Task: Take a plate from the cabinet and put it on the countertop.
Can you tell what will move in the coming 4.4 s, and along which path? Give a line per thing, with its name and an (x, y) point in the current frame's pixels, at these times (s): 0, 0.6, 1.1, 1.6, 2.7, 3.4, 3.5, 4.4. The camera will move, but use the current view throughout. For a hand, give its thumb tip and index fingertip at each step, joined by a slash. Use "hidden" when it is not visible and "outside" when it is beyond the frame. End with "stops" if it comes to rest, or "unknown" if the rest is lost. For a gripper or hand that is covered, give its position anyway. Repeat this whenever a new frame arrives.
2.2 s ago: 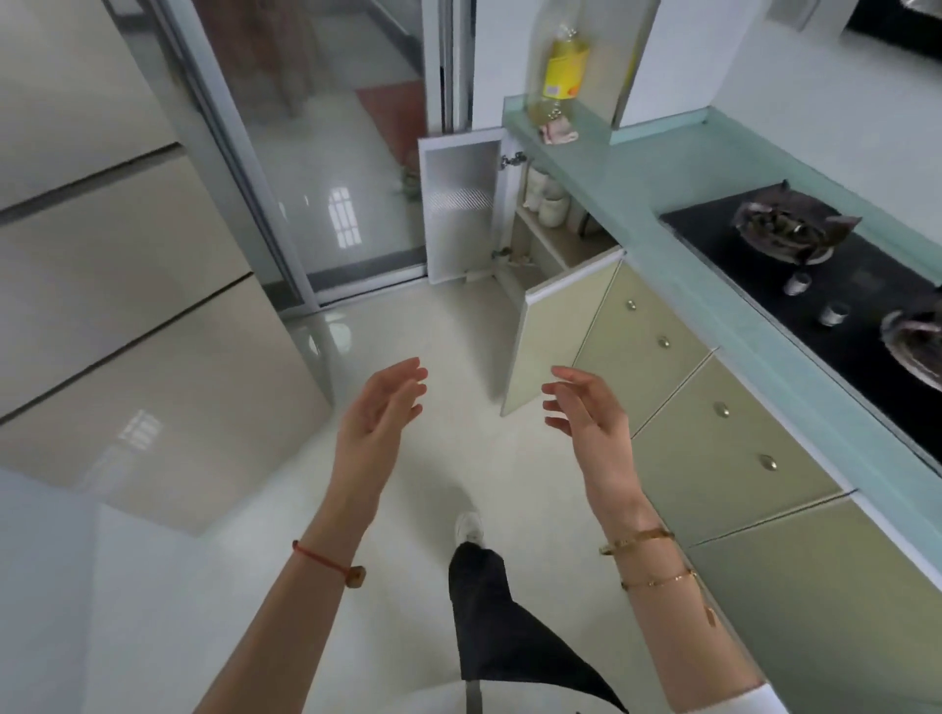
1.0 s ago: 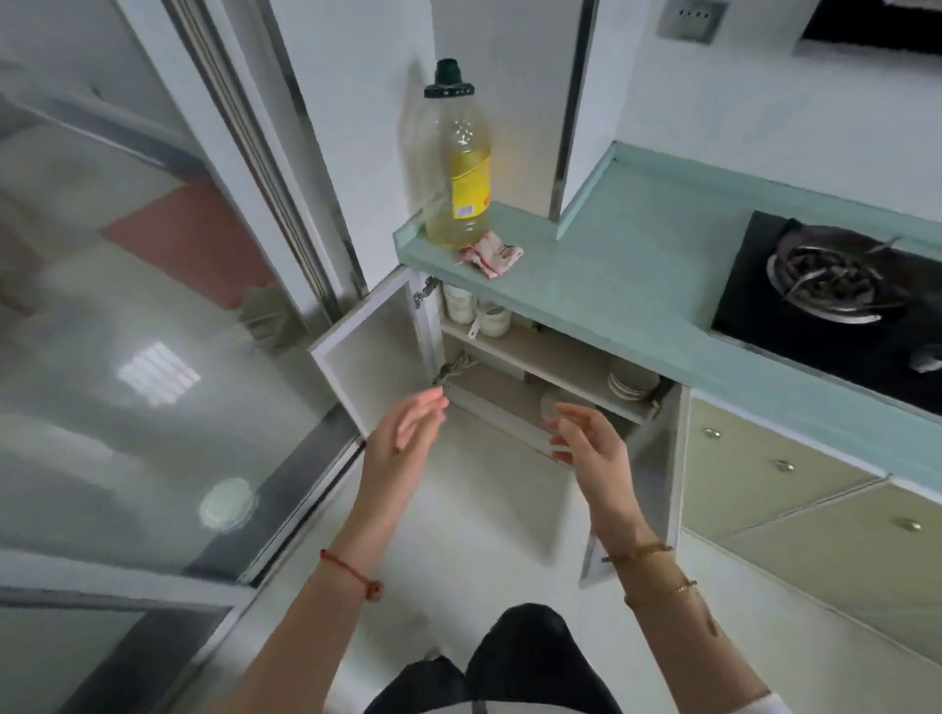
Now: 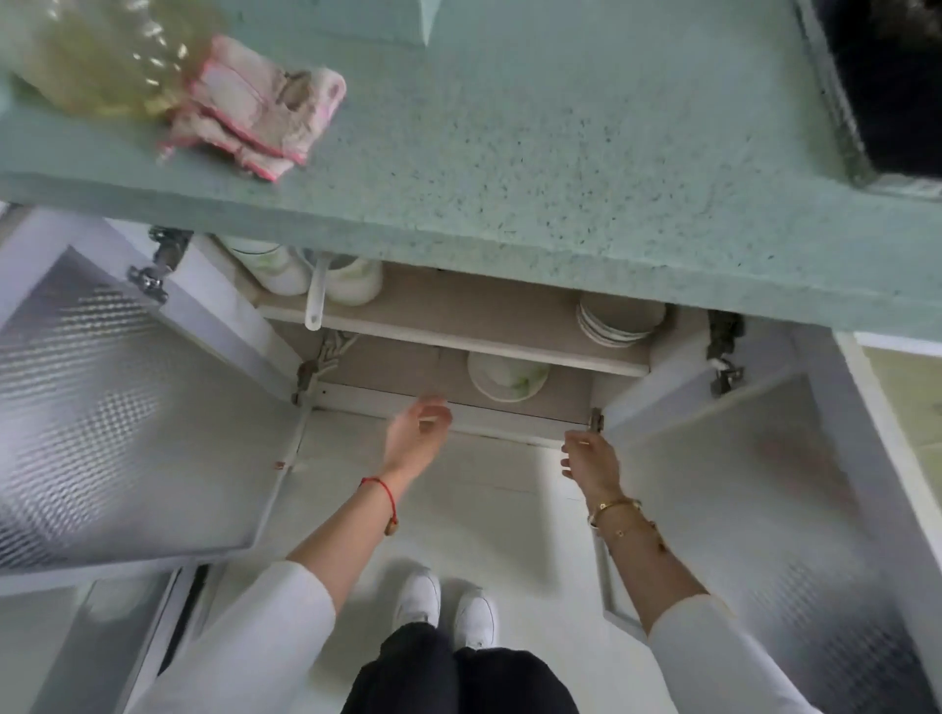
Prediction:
white plate with green leaf pattern: (508, 371) (508, 371) (503, 376) (500, 382) (667, 429) hidden hidden hidden
left hand: (449, 418)/(450, 407) (470, 377)/(459, 362) (469, 372)/(475, 364) (468, 383)/(474, 370) (463, 456)/(472, 380) unknown
right hand: (568, 453)/(560, 457) (544, 389)/(545, 386) (540, 383)/(543, 379) (539, 387)/(544, 386) (716, 550)/(730, 498) unknown

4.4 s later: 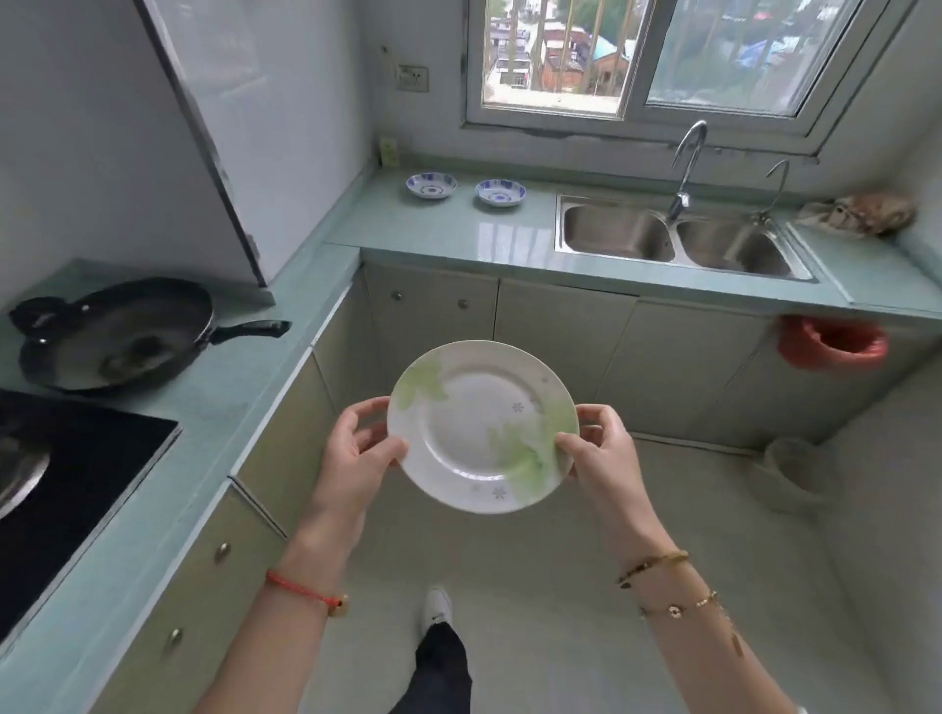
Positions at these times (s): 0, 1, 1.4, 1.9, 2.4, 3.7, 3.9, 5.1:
white plate with green leaf pattern: (483, 425) (446, 175) (415, 182) (407, 200) (407, 202) (451, 156) hidden hidden
left hand: (403, 451)/(396, 405) (410, 202)/(403, 188) (386, 206)/(380, 198) (382, 221)/(379, 214) (382, 223)/(379, 217) (404, 285)/(383, 293) (472, 379)/(455, 389) unknown
right hand: (560, 442)/(561, 416) (481, 193)/(483, 184) (446, 199)/(449, 195) (438, 220)/(440, 217) (438, 222)/(439, 219) (391, 251)/(383, 257) (410, 321)/(402, 328) unknown

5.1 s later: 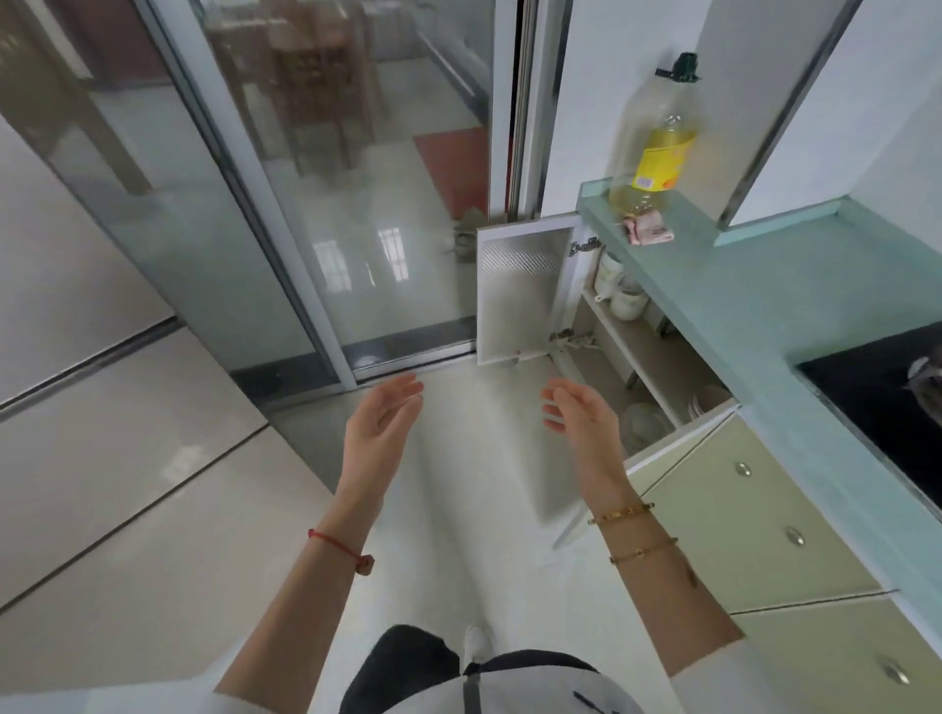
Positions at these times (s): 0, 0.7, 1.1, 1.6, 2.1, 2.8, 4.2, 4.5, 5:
white plate with green leaf pattern: (646, 428) (646, 428) (646, 428) (646, 428) (646, 428) (643, 427) (662, 327) (713, 372) outside
left hand: (418, 403)/(419, 379) (535, 255)/(544, 244) (588, 285)/(593, 286) (604, 354)/(609, 352) (622, 403)/(625, 395) (623, 411)/(639, 411) (635, 299)/(675, 288) (694, 329)/(755, 326) (887, 660)/outside
right hand: (559, 395)/(549, 385) (599, 306)/(598, 304) (635, 335)/(633, 336) (632, 397)/(632, 391) (644, 441)/(647, 441) (650, 448)/(661, 450) (660, 369)/(685, 372) (689, 425)/(726, 435) outside

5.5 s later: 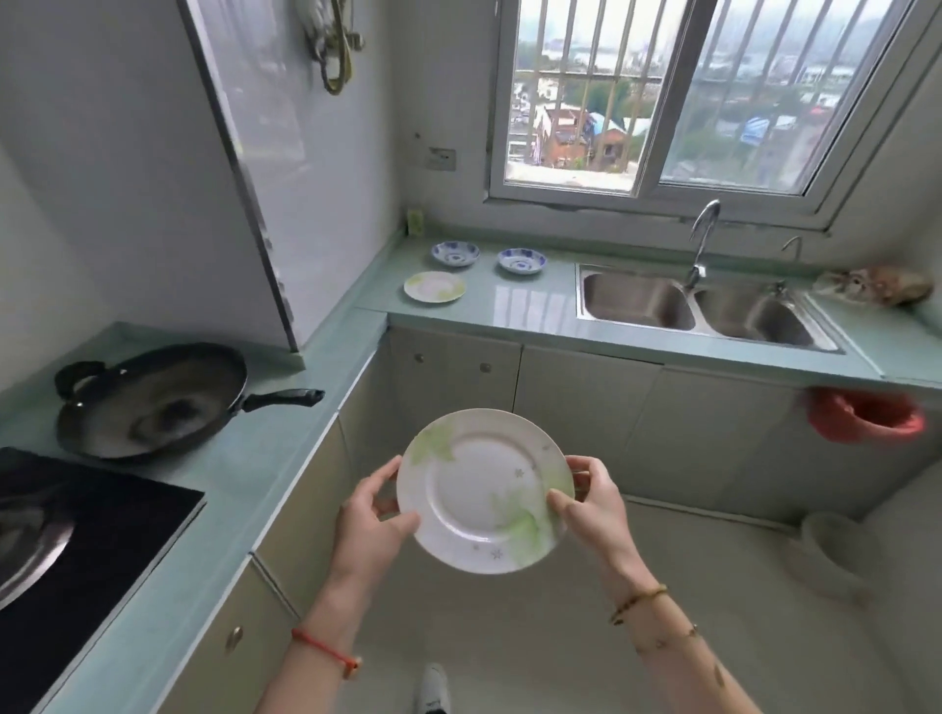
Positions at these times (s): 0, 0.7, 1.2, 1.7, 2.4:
white plate with green leaf pattern: (484, 490) (505, 297) (517, 270) (512, 282) (511, 286)
left hand: (411, 525)/(402, 458) (465, 311)/(462, 286) (485, 286)/(483, 268) (484, 297)/(481, 283) (484, 299)/(476, 287)
right hand: (554, 498)/(559, 467) (541, 313)/(546, 300) (545, 284)/(548, 275) (538, 298)/(542, 290) (537, 300)/(542, 295)

